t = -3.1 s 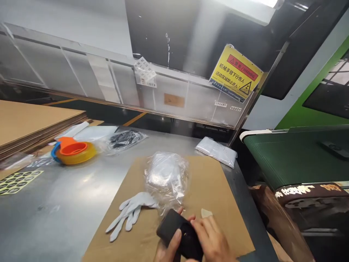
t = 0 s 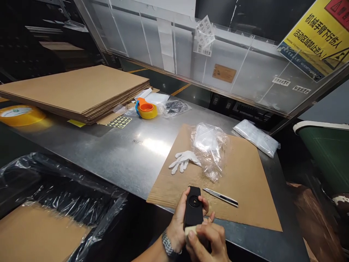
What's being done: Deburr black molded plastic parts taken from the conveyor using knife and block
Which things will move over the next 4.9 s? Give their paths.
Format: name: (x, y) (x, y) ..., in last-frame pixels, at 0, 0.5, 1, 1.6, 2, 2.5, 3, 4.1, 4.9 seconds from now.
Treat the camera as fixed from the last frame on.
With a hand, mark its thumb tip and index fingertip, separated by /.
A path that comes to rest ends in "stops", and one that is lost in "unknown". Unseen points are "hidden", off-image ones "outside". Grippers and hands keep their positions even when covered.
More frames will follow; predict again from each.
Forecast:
black molded plastic part: (194, 210) (193, 212) (198, 227) (187, 215) (182, 203) (178, 197) (176, 197) (170, 197) (157, 199)
beige wedge-shaped block: (191, 232) (242, 187) stops
utility knife: (221, 197) (221, 197) (221, 197) (216, 196) (211, 216) (190, 247) (187, 246) (183, 251) (177, 235)
left hand: (191, 187)/(196, 196) (200, 204)/(199, 190) (202, 222)/(207, 209) (186, 195)/(199, 208) (178, 186)/(191, 195) (171, 183)/(186, 189) (167, 182)/(185, 190) (160, 186)/(175, 180) (143, 196)/(148, 179)
right hand: (193, 241)/(188, 234) (241, 186)/(241, 182) (211, 209)/(206, 204) (218, 197)/(218, 200) (209, 218)/(205, 218) (185, 235)/(187, 257) (180, 233)/(183, 255) (176, 239)/(180, 258) (187, 236)/(181, 227)

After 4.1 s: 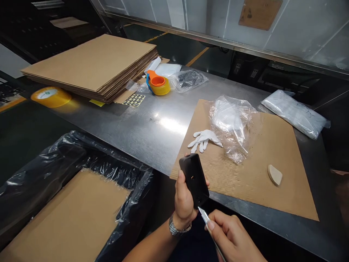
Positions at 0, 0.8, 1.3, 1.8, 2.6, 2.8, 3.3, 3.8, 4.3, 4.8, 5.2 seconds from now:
black molded plastic part: (194, 180) (181, 183) (181, 185) (188, 182) (195, 185) (196, 186) (197, 186) (197, 187) (198, 186) stops
utility knife: (213, 234) (205, 219) (204, 220) (213, 210) (221, 217) (221, 218) (222, 216) (222, 219) (222, 217) (220, 215) (218, 213)
left hand: (182, 169)/(198, 162) (165, 179)/(168, 161) (162, 186)/(166, 164) (175, 171)/(193, 169) (185, 170)/(204, 175) (185, 171)/(204, 175) (187, 173)/(206, 178) (185, 174)/(206, 179) (188, 171)/(206, 178) (192, 170)/(207, 180) (191, 174)/(208, 183)
right hand: (204, 222)/(209, 239) (215, 222)/(208, 211) (215, 224)/(208, 214) (224, 220)/(216, 207) (224, 223)/(222, 206) (224, 224)/(222, 206) (226, 222)/(223, 206) (227, 223)/(222, 208) (228, 220)/(223, 209) (224, 217)/(229, 228) (220, 211)/(223, 226)

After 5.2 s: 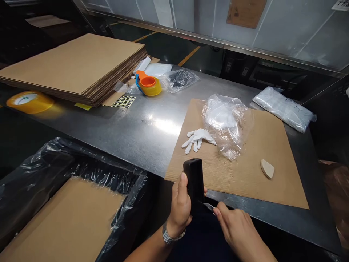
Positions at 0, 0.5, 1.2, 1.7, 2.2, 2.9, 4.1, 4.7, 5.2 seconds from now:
black molded plastic part: (194, 185) (192, 181) (194, 184) (199, 185) (201, 188) (206, 204) (212, 212) (209, 204) (213, 196)
utility knife: (213, 210) (236, 215) (221, 214) (246, 175) (255, 178) (258, 181) stops
left hand: (184, 173)/(202, 182) (185, 167)/(201, 173) (183, 170)/(201, 176) (192, 170)/(207, 177) (197, 172)/(211, 181) (207, 184)/(218, 196) (207, 188)/(218, 197) (206, 184)/(220, 197) (212, 177)/(219, 182)
right hand: (215, 208)/(219, 222) (229, 194)/(223, 210) (208, 200)/(209, 209) (242, 175)/(241, 181) (240, 177)/(239, 169) (201, 213)/(203, 200) (216, 207)/(219, 182) (223, 212)/(219, 186) (230, 165)/(226, 174)

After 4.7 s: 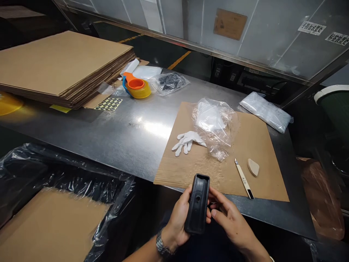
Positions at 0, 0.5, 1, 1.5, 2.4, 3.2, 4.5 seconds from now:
black molded plastic part: (197, 204) (202, 196) (209, 171) (207, 173) (207, 173) (207, 173) (206, 184)
small clear plastic bag: hidden hidden (219, 135) (219, 142) (220, 155) (209, 175) (202, 176)
left hand: (195, 184)/(208, 196) (200, 178)/(208, 182) (206, 162)/(204, 154) (206, 139)/(213, 143) (206, 153)/(201, 154) (210, 176)/(208, 163) (195, 173)/(197, 175)
right hand: (210, 210)/(207, 185) (218, 165)/(215, 174) (223, 132)/(224, 131) (226, 142)/(224, 148) (227, 167)/(222, 166) (219, 172)/(220, 176) (212, 187)/(211, 191)

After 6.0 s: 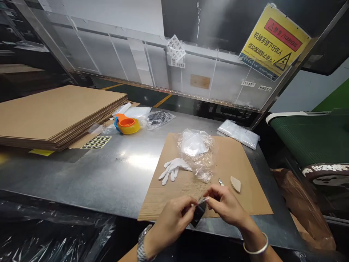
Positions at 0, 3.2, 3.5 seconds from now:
black molded plastic part: hidden (211, 187) (194, 199)
left hand: (195, 206)/(199, 208) (206, 180)/(205, 175) (206, 200)/(204, 194)
right hand: (207, 196)/(205, 199) (220, 201)/(220, 180) (234, 183)/(232, 176)

